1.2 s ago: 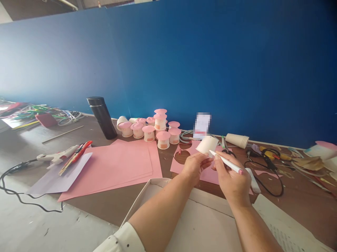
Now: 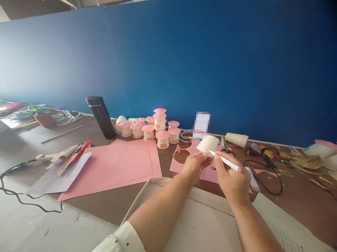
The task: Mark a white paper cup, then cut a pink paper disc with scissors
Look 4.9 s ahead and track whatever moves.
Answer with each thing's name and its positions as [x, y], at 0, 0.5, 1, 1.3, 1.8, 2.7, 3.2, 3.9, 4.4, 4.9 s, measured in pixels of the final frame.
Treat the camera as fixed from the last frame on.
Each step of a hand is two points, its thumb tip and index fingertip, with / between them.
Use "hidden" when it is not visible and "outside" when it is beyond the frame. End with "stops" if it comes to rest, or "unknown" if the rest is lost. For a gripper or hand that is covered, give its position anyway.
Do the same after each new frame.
left hand: [211, 152]/[211, 154] [210, 152]/[211, 153] [209, 151]/[210, 153] [209, 151]/[210, 153] [205, 152]/[208, 152] [203, 152]/[205, 152] [204, 152]/[207, 152] [206, 152]/[207, 153] stops

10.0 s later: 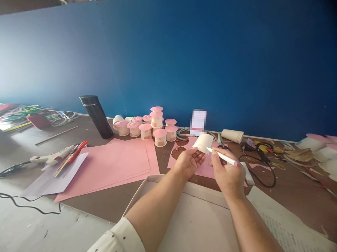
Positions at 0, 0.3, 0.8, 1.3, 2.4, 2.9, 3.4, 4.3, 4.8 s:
left hand: [197, 148]/[199, 147] [196, 147]/[199, 146] [198, 148]/[201, 146] [204, 150]/[201, 148] stops

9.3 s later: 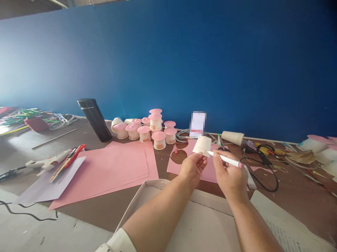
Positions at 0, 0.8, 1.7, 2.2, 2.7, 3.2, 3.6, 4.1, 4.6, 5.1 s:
white marker with pink end: [225, 159] [225, 158] [224, 159] [223, 159] [223, 160] [226, 159] [233, 159] [228, 160] stops
right hand: [216, 154]/[214, 152] [215, 154]/[214, 152] [216, 154]/[213, 153] [215, 155]/[213, 153] [214, 155]/[212, 155] [217, 155]/[215, 153] [223, 153]/[221, 150] [219, 154]/[216, 152] stops

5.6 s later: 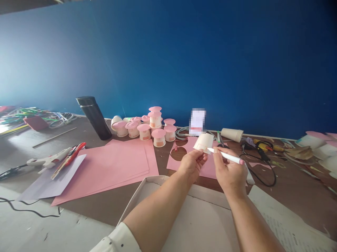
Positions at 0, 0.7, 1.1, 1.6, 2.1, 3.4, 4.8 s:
white marker with pink end: [225, 155] [225, 155] [233, 157] [227, 155] [224, 155] [221, 156] [228, 156]
right hand: [216, 150]/[215, 149] [216, 150]/[215, 150] [223, 150]/[221, 145] [217, 150]/[215, 148] [215, 151]/[213, 150] [212, 151]/[211, 151] [218, 150]/[217, 149]

